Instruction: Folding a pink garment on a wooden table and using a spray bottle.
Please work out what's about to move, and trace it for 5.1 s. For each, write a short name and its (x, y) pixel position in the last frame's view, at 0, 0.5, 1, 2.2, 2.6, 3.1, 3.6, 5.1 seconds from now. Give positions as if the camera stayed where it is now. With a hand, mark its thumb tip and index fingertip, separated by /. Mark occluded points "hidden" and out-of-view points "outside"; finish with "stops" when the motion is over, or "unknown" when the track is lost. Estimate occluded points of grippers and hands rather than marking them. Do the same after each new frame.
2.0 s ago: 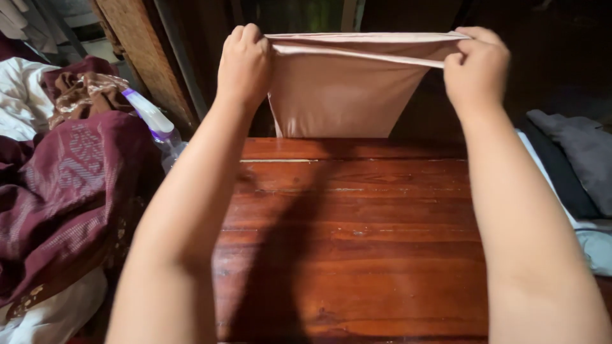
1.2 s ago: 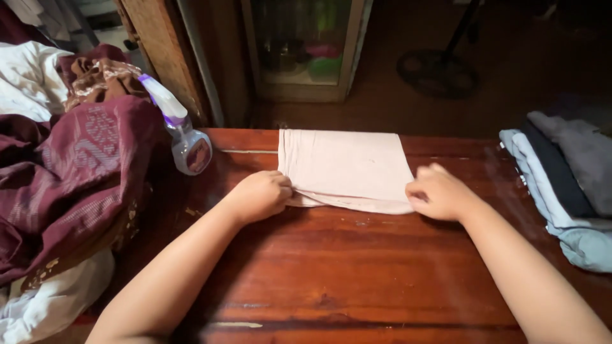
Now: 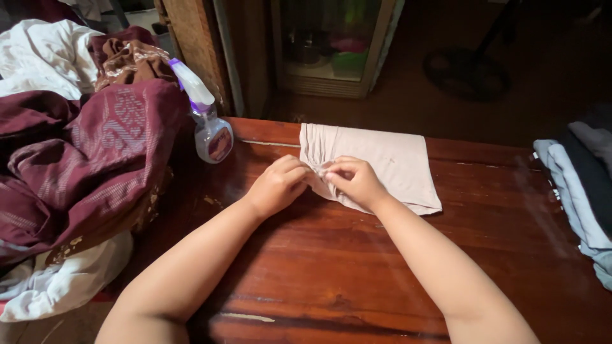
pale pink garment: (373, 164) (374, 164) (373, 165) (375, 163) (367, 155) (352, 162) (351, 160) (356, 152)
left hand: (307, 185)/(309, 176) (315, 183)/(317, 175) (313, 179)/(315, 171) (311, 179)/(313, 171) (299, 170)/(298, 158) (289, 160)/(292, 152) (290, 165)/(291, 159) (285, 151)/(285, 146)
right hand: (327, 178)/(325, 177) (326, 180)/(324, 176) (330, 176)/(325, 174) (325, 180)/(327, 169) (338, 178)/(336, 170) (394, 195)/(395, 189) (410, 193)/(403, 194) (436, 176)/(431, 171)

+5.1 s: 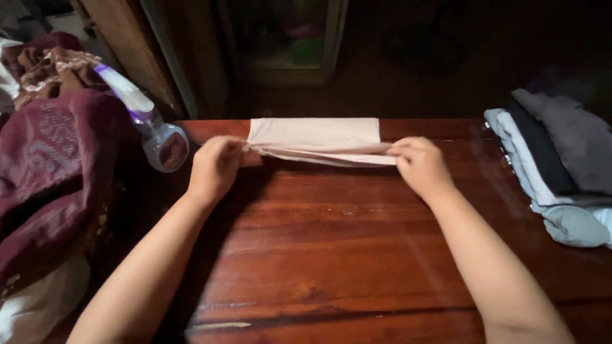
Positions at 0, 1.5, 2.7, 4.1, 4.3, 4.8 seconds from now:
pale pink garment: (318, 140) (337, 67) (319, 170) (336, 167) (345, 182) (340, 130)
left hand: (245, 148)/(244, 143) (243, 7)/(237, 7) (243, 213)/(249, 203) (292, 159)/(300, 155) (308, 143)/(311, 136) (222, 55)/(214, 55)
right hand: (399, 153)/(394, 149) (445, 33)/(425, 29) (410, 216)/(403, 216) (342, 202)/(329, 201) (372, 243)/(363, 247) (456, 153)/(441, 153)

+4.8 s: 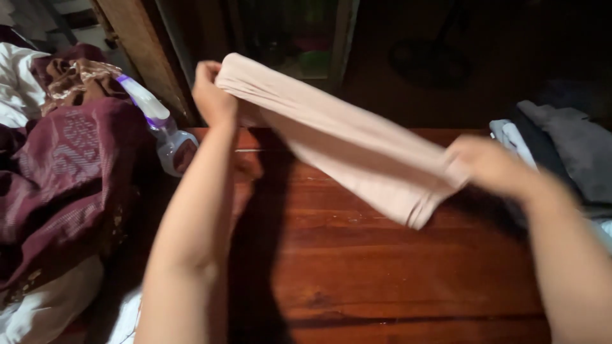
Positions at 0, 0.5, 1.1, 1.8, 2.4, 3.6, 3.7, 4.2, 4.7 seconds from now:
pale pink garment: (344, 141) (386, 152) (342, 156) (327, 209) (310, 178) (315, 165) (315, 167) (319, 164) (320, 165)
left hand: (233, 70)/(226, 70) (222, 105)/(220, 99) (252, 195)/(253, 183) (303, 212)/(312, 191) (295, 153)/(288, 134) (287, 189)/(280, 181) (283, 197)/(276, 187) (279, 196)/(268, 200) (299, 196)/(288, 193)
right hand: (459, 166)/(444, 165) (522, 93)/(517, 81) (467, 170)/(464, 158) (364, 188)/(367, 151) (340, 189)/(332, 172) (366, 190)/(365, 171) (369, 196)/(370, 182) (385, 184)/(381, 161) (365, 189)/(366, 171)

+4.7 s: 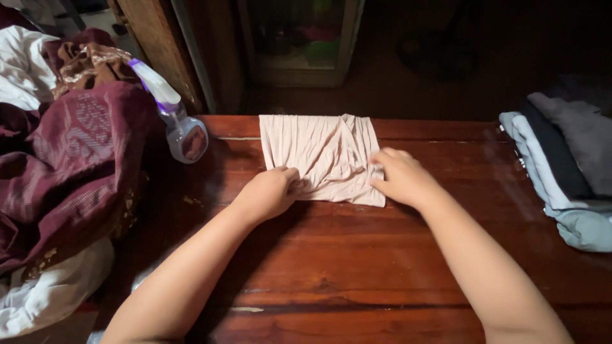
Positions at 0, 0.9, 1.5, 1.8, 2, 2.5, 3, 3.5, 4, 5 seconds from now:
pale pink garment: (323, 158) (314, 160) (317, 151) (323, 156) (328, 152) (343, 136) (365, 96) (336, 161) (324, 156) (361, 140)
left hand: (302, 189)/(290, 185) (255, 157)/(258, 152) (307, 190)/(308, 164) (296, 124)/(299, 118) (320, 134)/(323, 121) (267, 71)/(271, 67) (219, 43)/(216, 38) (212, 189)/(201, 185) (178, 159)/(185, 170) (245, 104)/(251, 108)
right hand: (369, 184)/(370, 165) (353, 188)/(351, 180) (338, 183)/(335, 182) (338, 202)/(340, 188) (350, 195)/(347, 189) (434, 147)/(425, 147) (549, 89)/(543, 86) (466, 205)/(465, 214) (472, 157)/(470, 159) (491, 124)/(481, 131)

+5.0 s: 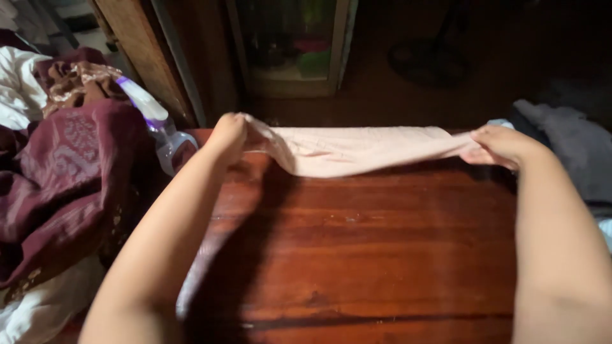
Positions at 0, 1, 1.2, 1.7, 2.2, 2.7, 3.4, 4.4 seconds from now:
pale pink garment: (352, 149) (368, 124) (343, 158) (341, 181) (341, 176) (342, 187) (337, 177) (341, 174)
left hand: (237, 117)/(243, 121) (200, 102)/(213, 111) (199, 179)/(200, 186) (194, 217)/(202, 203) (272, 205)/(266, 199) (277, 211)/(269, 208) (257, 141)/(241, 125) (224, 139)/(215, 118)
right hand: (477, 131)/(468, 137) (550, 109)/(550, 106) (499, 187)/(502, 184) (498, 228)/(485, 209) (436, 200)/(432, 193) (430, 196)/(428, 193) (435, 141)/(451, 139) (456, 144)/(455, 125)

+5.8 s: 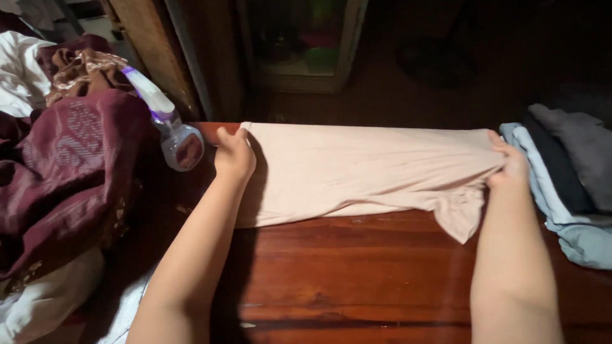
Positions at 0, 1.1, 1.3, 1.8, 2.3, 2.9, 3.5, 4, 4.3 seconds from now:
pale pink garment: (363, 172) (308, 164) (312, 167) (312, 166) (320, 145) (320, 115) (315, 129) (307, 133) (327, 101)
left hand: (244, 141)/(243, 132) (268, 141)/(253, 129) (291, 172)/(264, 135) (270, 202)/(283, 195) (293, 180)/(299, 174) (256, 108)/(255, 99) (260, 93)/(262, 89) (264, 112)/(268, 111) (250, 92)/(253, 93)
right hand: (497, 147)/(487, 129) (327, 159)/(337, 131) (334, 149)/(346, 134) (342, 152)/(328, 136) (323, 169)/(309, 161) (385, 130)/(385, 129) (396, 136)/(399, 132) (330, 164)/(326, 151) (411, 100)/(401, 95)

